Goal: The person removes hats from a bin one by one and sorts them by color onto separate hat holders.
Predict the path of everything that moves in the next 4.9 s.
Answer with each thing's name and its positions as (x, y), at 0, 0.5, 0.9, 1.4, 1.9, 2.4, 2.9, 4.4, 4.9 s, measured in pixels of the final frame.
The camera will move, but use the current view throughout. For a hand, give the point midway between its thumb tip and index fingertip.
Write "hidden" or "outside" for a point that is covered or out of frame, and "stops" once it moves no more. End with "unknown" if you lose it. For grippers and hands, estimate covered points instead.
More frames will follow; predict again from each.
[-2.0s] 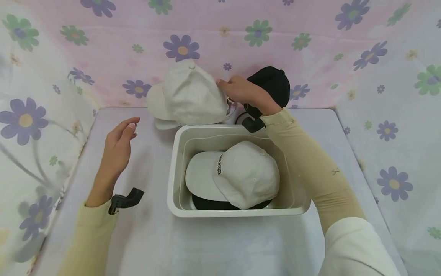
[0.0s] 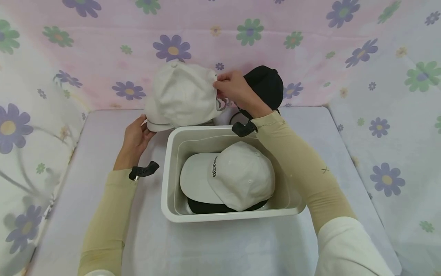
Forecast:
left hand: (141, 114) (142, 113) (137, 105) (149, 106) (145, 110) (149, 116) (149, 116) (151, 117) (148, 121)
right hand: (208, 84) (198, 79) (198, 80) (199, 85) (198, 91) (201, 98) (200, 100) (201, 104) (207, 112)

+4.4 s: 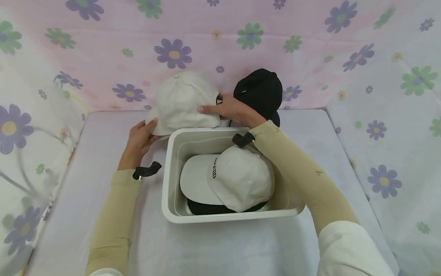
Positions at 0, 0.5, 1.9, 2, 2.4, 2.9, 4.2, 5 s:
left hand: (151, 118) (149, 122) (160, 150) (162, 155) (175, 165) (185, 167) unknown
right hand: (201, 106) (207, 114) (230, 149) (231, 151) (238, 160) (246, 162) (241, 159) (239, 151)

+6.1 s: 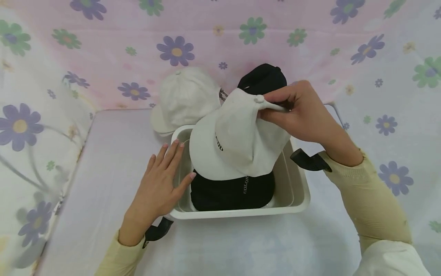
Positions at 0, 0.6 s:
white baseball cap with black lettering: (238, 136) (197, 85)
right hand: (253, 111) (198, 45)

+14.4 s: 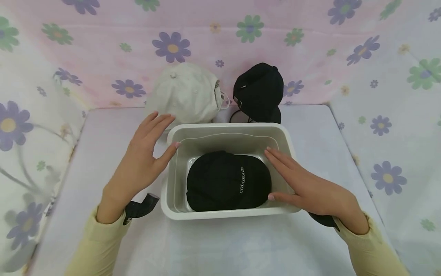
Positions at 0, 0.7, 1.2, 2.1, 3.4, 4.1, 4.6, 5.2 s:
left hand: (173, 132) (210, 148) (219, 159) (209, 177) (229, 166) stops
right hand: (263, 174) (272, 183) (272, 183) (272, 183) (273, 183) (274, 182) (275, 180) (276, 179)

